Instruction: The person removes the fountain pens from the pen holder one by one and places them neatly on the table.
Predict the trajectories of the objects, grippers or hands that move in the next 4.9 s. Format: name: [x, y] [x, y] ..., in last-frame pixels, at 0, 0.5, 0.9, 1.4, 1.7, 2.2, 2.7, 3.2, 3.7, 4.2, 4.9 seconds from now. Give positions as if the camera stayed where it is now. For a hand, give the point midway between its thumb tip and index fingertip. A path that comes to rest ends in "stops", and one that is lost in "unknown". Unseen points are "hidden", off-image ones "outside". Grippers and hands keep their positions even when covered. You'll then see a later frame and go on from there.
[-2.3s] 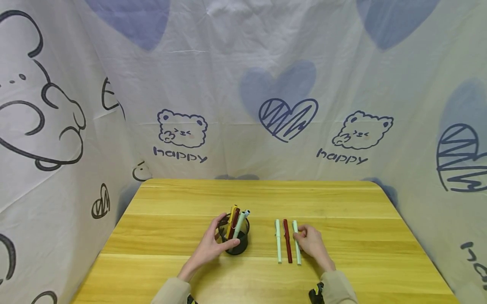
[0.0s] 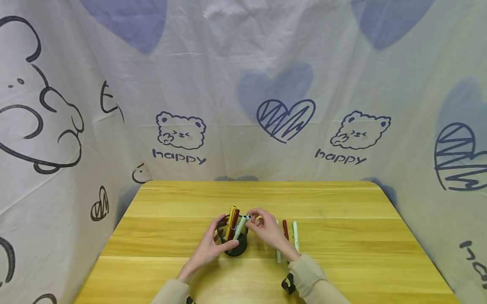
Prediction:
light blue fountain pen: [245, 222] [245, 224] [244, 224] [245, 221] [247, 219] [251, 215] [257, 213] [267, 211] [278, 212] [294, 219] [304, 233]
right hand: [244, 216] [241, 218] [242, 217] [245, 213] [247, 209] [253, 205] [259, 203] [269, 202] [283, 202] [298, 205] [298, 215]

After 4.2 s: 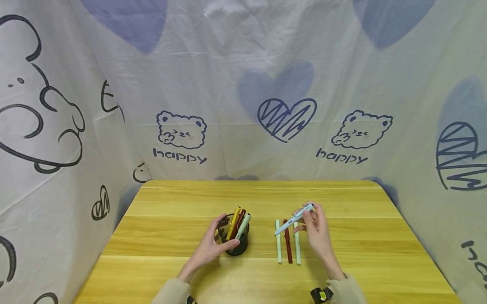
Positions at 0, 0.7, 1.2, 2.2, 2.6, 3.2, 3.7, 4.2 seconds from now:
light blue fountain pen: [294, 219] [302, 233] [306, 239] [309, 244] stops
right hand: [299, 205] [299, 215] [303, 219] [303, 229] stops

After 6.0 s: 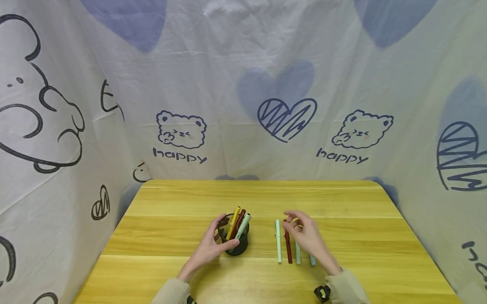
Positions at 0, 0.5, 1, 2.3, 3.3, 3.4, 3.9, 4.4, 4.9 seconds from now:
mint green fountain pen: [242, 228] [242, 228] [242, 228] [242, 231] [244, 227] [245, 226] [249, 221] [255, 217] [263, 213]
right hand: [279, 216] [264, 217] [254, 217] [244, 218] [248, 215] [250, 213] [254, 210] [262, 208] [271, 206]

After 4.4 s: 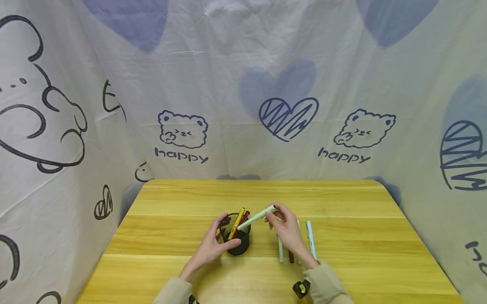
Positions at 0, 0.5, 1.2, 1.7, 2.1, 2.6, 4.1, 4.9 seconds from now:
mint green fountain pen: [256, 217] [265, 213] [277, 208] [287, 208] [293, 211] [303, 216] [320, 223] [327, 235]
right hand: [263, 208] [272, 205] [284, 200] [290, 198] [295, 200] [300, 203] [314, 210] [318, 220]

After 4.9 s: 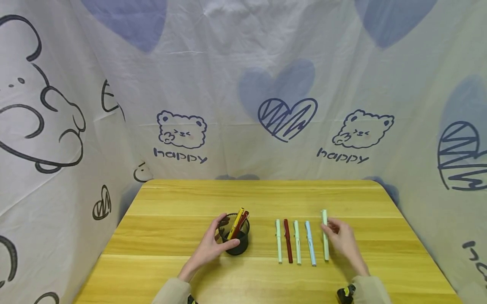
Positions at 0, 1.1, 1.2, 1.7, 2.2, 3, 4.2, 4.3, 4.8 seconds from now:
mint green fountain pen: [326, 235] [320, 240] [320, 240] [319, 242] [319, 242] [321, 242] [326, 241] stops
right hand: [317, 220] [312, 226] [312, 227] [310, 228] [311, 227] [312, 226] [295, 222] [290, 223] [267, 219]

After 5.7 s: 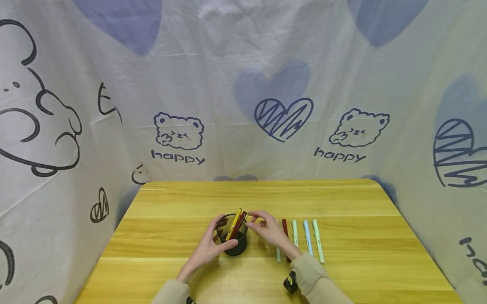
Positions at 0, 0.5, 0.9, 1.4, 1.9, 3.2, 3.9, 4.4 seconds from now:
dark red fountain pen: [238, 226] [239, 226] [240, 229] [242, 227] [247, 222] [268, 214] [292, 213] [310, 215]
right hand: [245, 215] [243, 216] [241, 220] [243, 217] [250, 211] [275, 201] [289, 203] [305, 204]

